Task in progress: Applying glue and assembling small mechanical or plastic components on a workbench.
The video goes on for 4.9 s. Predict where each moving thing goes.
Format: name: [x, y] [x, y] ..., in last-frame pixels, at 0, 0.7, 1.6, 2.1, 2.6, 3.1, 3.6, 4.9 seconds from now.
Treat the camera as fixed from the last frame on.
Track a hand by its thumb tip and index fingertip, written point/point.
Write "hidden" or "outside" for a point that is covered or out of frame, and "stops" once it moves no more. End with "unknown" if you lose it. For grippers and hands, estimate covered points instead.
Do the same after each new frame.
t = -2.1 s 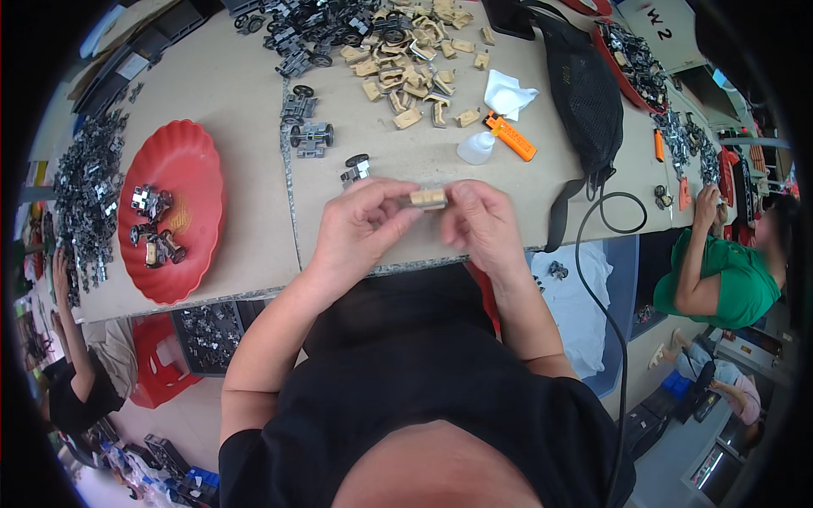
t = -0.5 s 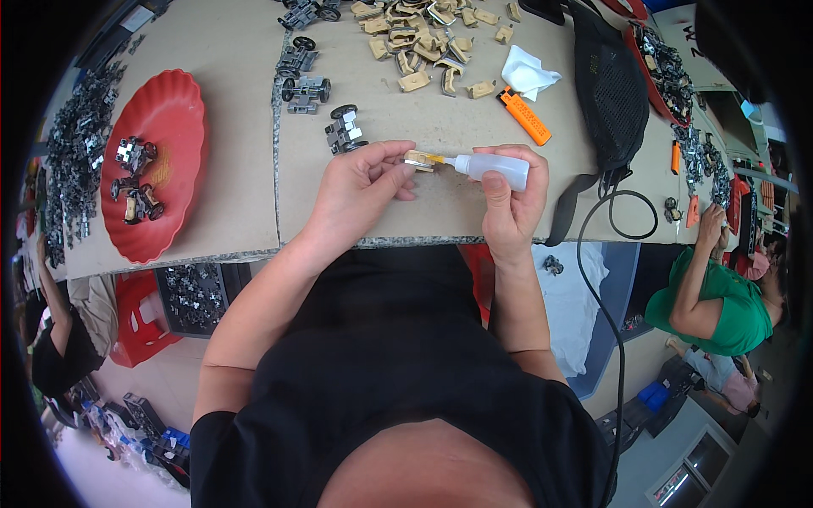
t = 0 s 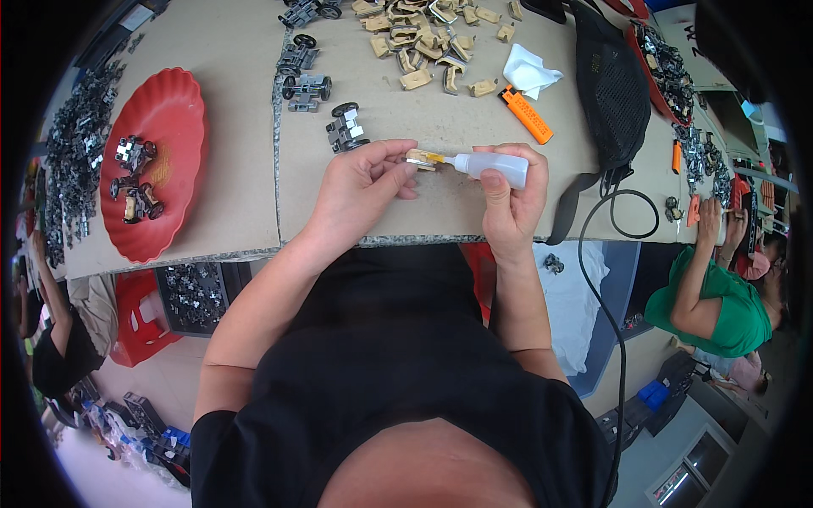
tan plastic shell piece: [420, 159] [420, 159] [418, 158] [421, 156] [427, 164] [445, 187] [438, 183] [386, 153]
small glue bottle with yellow nozzle: [493, 168] [493, 170] [495, 170] [532, 152] [497, 130] [500, 136] stops
gray toy chassis with black wheels: [346, 130] [346, 130] [346, 130] [346, 130] [346, 130] [346, 130] [346, 130] [364, 155]
left hand: [410, 165]/[417, 146] [409, 166]/[416, 147] [408, 165]/[415, 149] [409, 164]/[414, 146] [413, 173]/[422, 153] [422, 192]/[436, 169] [381, 185]/[376, 136] [368, 175]/[370, 130]
right hand: [487, 170]/[500, 148] [480, 171]/[500, 154] [482, 170]/[502, 153] [535, 158]/[543, 138] [489, 136]/[517, 116] [488, 181]/[458, 153] [459, 188]/[423, 164] [402, 162]/[395, 132]

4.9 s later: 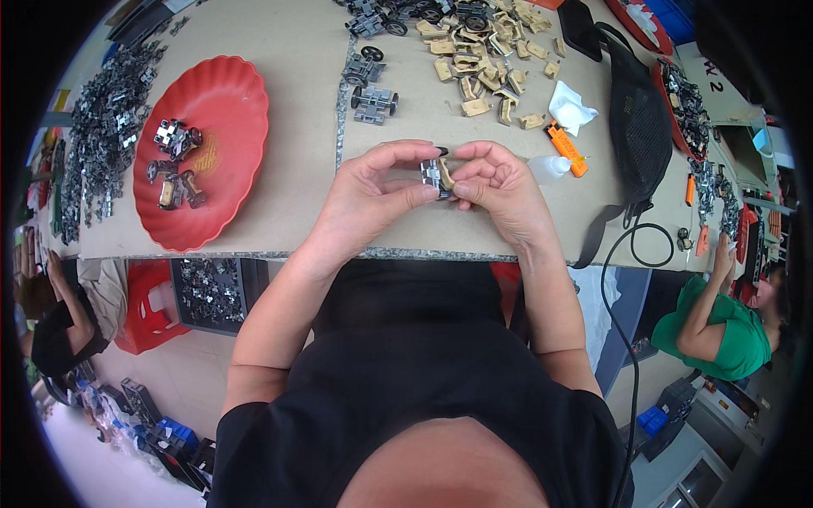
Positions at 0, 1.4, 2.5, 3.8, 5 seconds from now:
tan plastic shell piece: [445, 174] [439, 182] [426, 183] [421, 216] [426, 210]
gray toy chassis with black wheels: [433, 175] [430, 182] [417, 182] [419, 224] [420, 218]
left hand: [433, 193]/[437, 151] [431, 202]/[431, 161] [419, 202]/[420, 161] [402, 231]/[410, 212] [408, 228]/[411, 202]
right hand: [459, 184]/[454, 155] [455, 197]/[447, 188] [446, 212]/[432, 187] [432, 242]/[432, 215] [431, 235]/[427, 207]

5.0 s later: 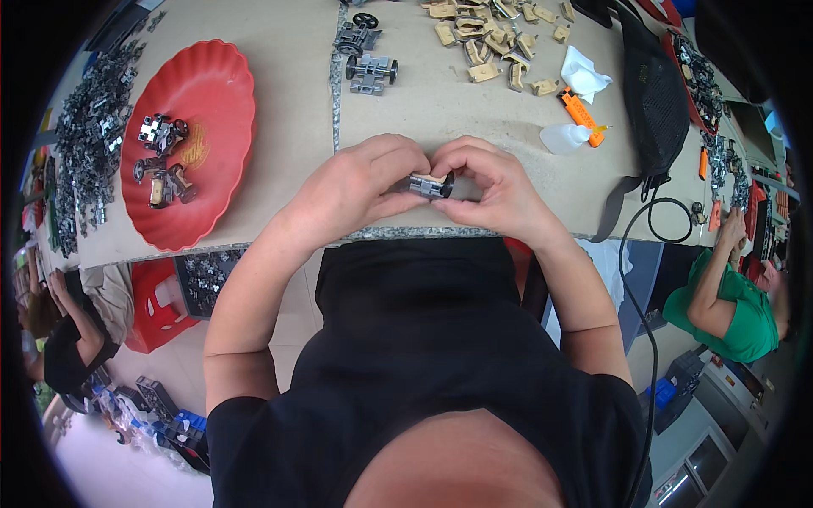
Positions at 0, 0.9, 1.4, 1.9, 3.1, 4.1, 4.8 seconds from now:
tan plastic shell piece: [434, 178] [429, 167] [437, 141] [434, 151] [430, 151] hidden hidden
gray toy chassis with black wheels: [429, 187] [427, 176] [427, 130] [435, 137] [428, 158] [230, 127] [194, 85]
left hand: [416, 198]/[419, 169] [417, 181]/[420, 159] [415, 180]/[432, 158] [428, 145]/[430, 124] [404, 146]/[424, 147] [240, 142]/[214, 120] [491, 84]/[488, 61]
right hand: [441, 204]/[436, 174] [442, 190]/[437, 163] [441, 142]/[420, 139] [441, 154]/[429, 127] [443, 187]/[435, 150] [507, 160]/[526, 125] [545, 135]/[569, 122]

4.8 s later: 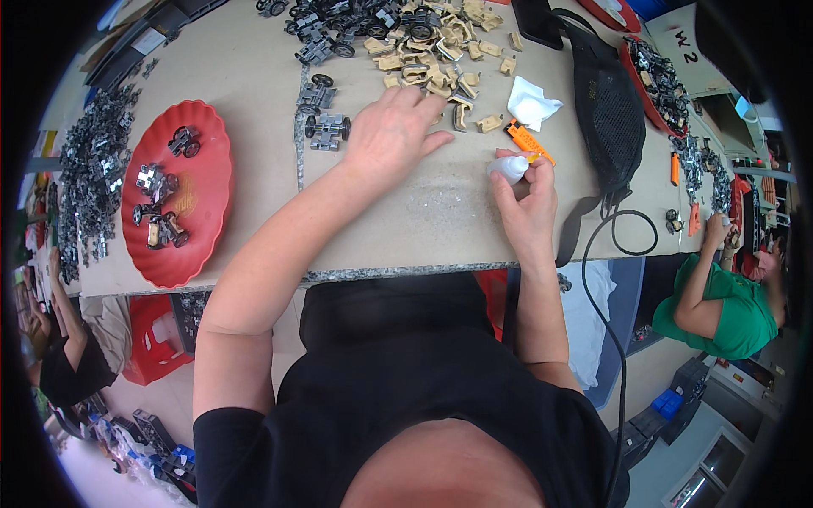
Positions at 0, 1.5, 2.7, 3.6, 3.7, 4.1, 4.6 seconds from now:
small glue bottle with yellow nozzle: [509, 169] [455, 170] [443, 182] stops
left hand: [440, 133]/[436, 111] [367, 184]/[375, 159] unknown
right hand: [495, 176]/[518, 159] [452, 173]/[459, 150] [433, 188]/[446, 165] stops

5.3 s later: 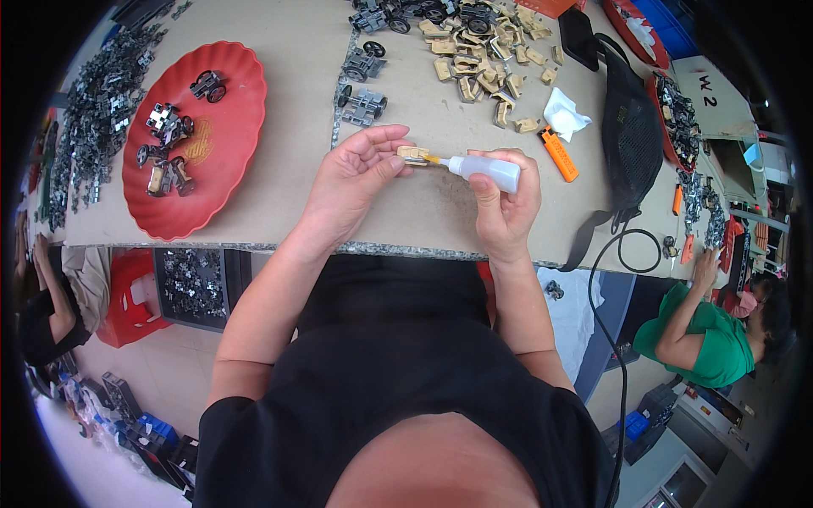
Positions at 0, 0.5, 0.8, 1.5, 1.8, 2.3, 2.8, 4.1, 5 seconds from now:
small glue bottle with yellow nozzle: [486, 171] [506, 135] [498, 132] stops
tan plastic shell piece: [412, 155] [415, 157] [423, 160] [450, 168] [452, 169] [463, 163] [461, 154] [415, 135] [384, 163]
gray toy chassis with black wheels: [363, 105] [363, 105] [363, 105] [363, 105] [363, 105] [376, 131] [416, 165] [381, 172] [365, 174]
left hand: [402, 158]/[407, 131] [404, 160]/[409, 136] [410, 164]/[418, 139] [428, 170]/[439, 143] [426, 170]/[440, 147] [357, 129]/[347, 118] [396, 171]/[392, 161] [368, 183]/[363, 169] [351, 186]/[354, 152]
right hand: [470, 173]/[489, 156] [496, 140]/[516, 124] [488, 138]/[511, 120] [479, 168]/[445, 152] [480, 171]/[456, 164] [488, 159]/[456, 147] [486, 155]/[455, 140] [441, 134]/[408, 115] [398, 176]/[392, 134]

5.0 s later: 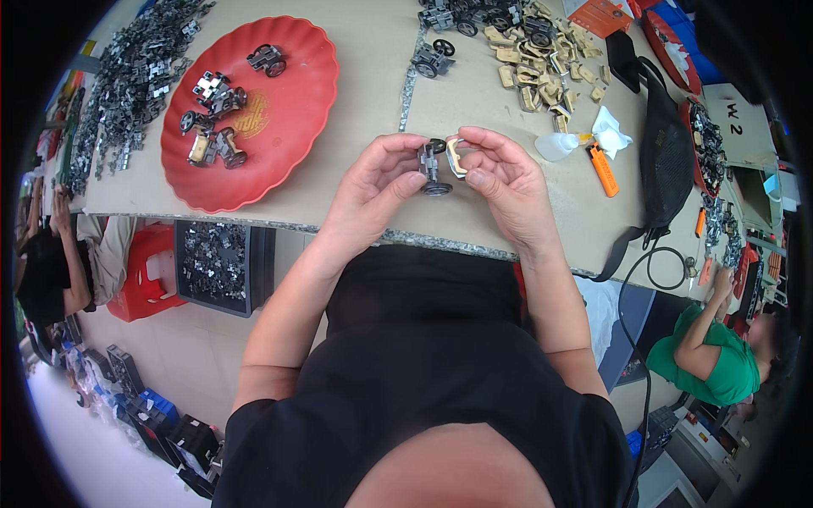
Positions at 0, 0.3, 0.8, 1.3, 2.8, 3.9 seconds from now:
tan plastic shell piece: [455, 157] [450, 158] [450, 157] [445, 159] stops
right hand: [469, 172]/[463, 131] [465, 176]/[456, 136] [461, 169]/[449, 138] [455, 171]/[448, 139] [450, 180]/[442, 173] [454, 177]/[438, 157]

